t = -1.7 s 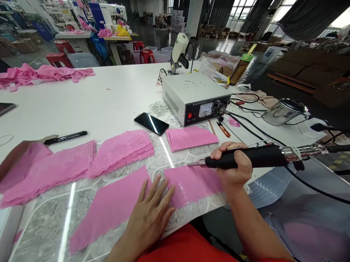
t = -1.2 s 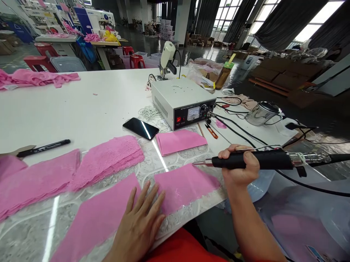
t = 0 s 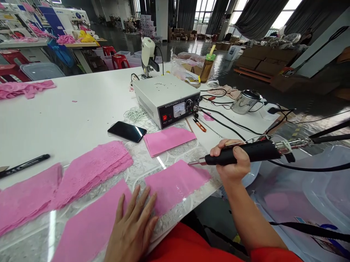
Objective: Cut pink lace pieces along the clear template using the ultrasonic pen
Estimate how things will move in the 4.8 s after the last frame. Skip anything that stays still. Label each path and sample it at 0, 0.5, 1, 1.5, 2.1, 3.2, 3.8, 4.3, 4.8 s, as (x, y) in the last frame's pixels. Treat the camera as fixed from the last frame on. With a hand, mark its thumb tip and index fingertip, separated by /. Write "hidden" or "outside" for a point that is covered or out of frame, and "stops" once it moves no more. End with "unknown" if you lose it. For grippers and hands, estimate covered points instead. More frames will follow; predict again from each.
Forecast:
black ultrasonic pen: (249, 153) (269, 159) (266, 159) (290, 167) (302, 166) (230, 169) (230, 169) hidden hidden
lined pink lace panel: (175, 184) (175, 184) (175, 184) (175, 184) (177, 183) (105, 233) (90, 248) outside outside
lined pink lace panel: (92, 223) (92, 223) (92, 223) (92, 223) (92, 223) (92, 223) (109, 229) (101, 236) (95, 239)
left hand: (151, 213)/(157, 193) (149, 212)/(157, 193) (150, 212)/(157, 192) (149, 212)/(157, 193) (150, 215)/(162, 200) (99, 206)/(108, 196) outside outside outside
right hand: (235, 149)/(228, 148) (254, 153)/(245, 152) (252, 154)/(244, 154) (272, 162)/(262, 158) (285, 155)/(276, 152) unknown

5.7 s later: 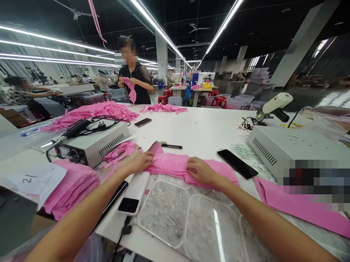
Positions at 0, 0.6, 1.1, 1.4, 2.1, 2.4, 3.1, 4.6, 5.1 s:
sheer pink lace piece: hidden (209, 169) (206, 171) (206, 187) (205, 217) stops
sheer pink lace piece: hidden hidden hidden hidden (209, 170) (209, 170) (205, 172) (323, 256) outside
left hand: (154, 163)/(152, 165) (192, 173)/(192, 179) (193, 166)/(192, 171) (184, 193)/(182, 200) (194, 178)/(193, 181) (193, 178)/(192, 181) (191, 176)/(192, 182) (268, 254)/(264, 258) (224, 182)/(225, 176)
right hand: (190, 170)/(188, 173) (222, 179)/(218, 177) (218, 174)/(215, 172) (231, 199)/(224, 199) (213, 181)/(208, 179) (214, 181)/(209, 182) (207, 179)/(204, 177) outside outside

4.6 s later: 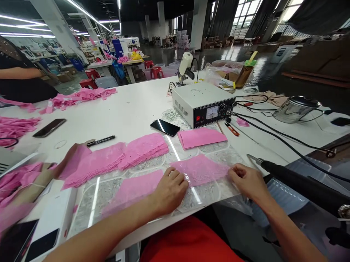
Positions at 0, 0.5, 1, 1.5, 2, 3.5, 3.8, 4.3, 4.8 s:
sheer pink lace piece: (200, 170) (198, 177) (204, 174) stops
plain pink fabric piece: hidden hidden hidden (200, 137) (196, 136) (198, 163) (198, 170) stops
plain pink fabric piece: hidden hidden hidden hidden hidden (197, 164) (198, 171) stops
left hand: (185, 186)/(183, 190) (156, 154)/(156, 148) (165, 153)/(166, 153) (189, 146)/(188, 143) (190, 142)/(188, 138) (181, 170)/(183, 176) (181, 186)/(184, 193) (182, 188)/(182, 192) (184, 187)/(182, 193)
right hand: (229, 170)/(233, 178) (223, 165)/(225, 169) (216, 147)/(214, 148) (201, 140)/(198, 140) (202, 140)/(198, 141) (218, 163)/(212, 165) (224, 175)/(216, 173) (226, 175)/(221, 175) (226, 175)/(221, 175)

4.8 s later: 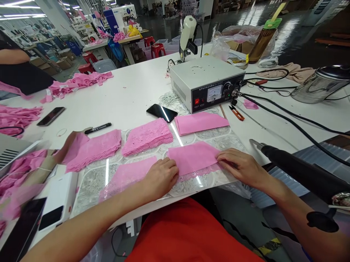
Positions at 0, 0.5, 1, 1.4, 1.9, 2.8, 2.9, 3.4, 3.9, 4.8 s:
left hand: (176, 173)/(174, 178) (176, 173)/(174, 179) (172, 177)/(176, 184) (171, 176)/(175, 184) (171, 174)/(175, 180) (172, 176)/(175, 182) (172, 176)/(175, 182) (179, 169)/(182, 176) (215, 156)/(217, 151) (216, 156)/(217, 165)
right hand: (221, 162)/(216, 162) (222, 162)/(216, 162) (221, 163)/(216, 165) (221, 162)/(217, 165) (230, 153)/(229, 155) (227, 153)/(228, 157) (227, 153)/(228, 156) (228, 149)/(229, 154) (216, 153)/(217, 153) (219, 157)/(216, 148)

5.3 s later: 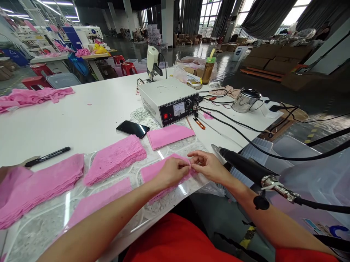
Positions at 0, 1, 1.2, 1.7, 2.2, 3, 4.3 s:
plain pink fabric piece: (164, 173) (163, 173) (164, 173) (165, 172) (146, 181) outside (70, 225)
left hand: (188, 168)/(189, 175) (187, 167)/(183, 174) (189, 167)/(186, 175) (183, 165)/(178, 174) (150, 161)/(151, 167) (45, 260)/(62, 256) (110, 224)/(117, 199)
right hand: (190, 166)/(187, 158) (189, 165)/(188, 157) (189, 165)/(189, 157) (198, 163)/(197, 156) (175, 180)/(177, 165) (130, 206)/(118, 216) (180, 162)/(175, 160)

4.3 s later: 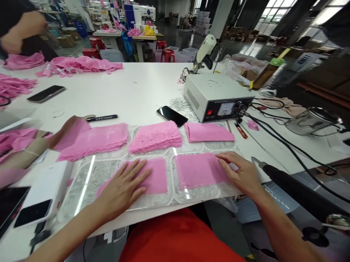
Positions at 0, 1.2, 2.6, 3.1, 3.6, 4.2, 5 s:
black ultrasonic pen: (298, 191) (298, 191) (298, 191) (298, 191) (323, 193) outside outside
plain pink fabric piece: (141, 177) (163, 163) stops
left hand: (144, 189)/(152, 171) (175, 185)/(187, 171) (175, 186)/(187, 173) (205, 177)/(216, 170) (216, 178)/(227, 173) stops
right hand: (220, 160)/(214, 157) (248, 180)/(238, 178) (249, 178)/(238, 170) (256, 189)/(252, 182) unknown

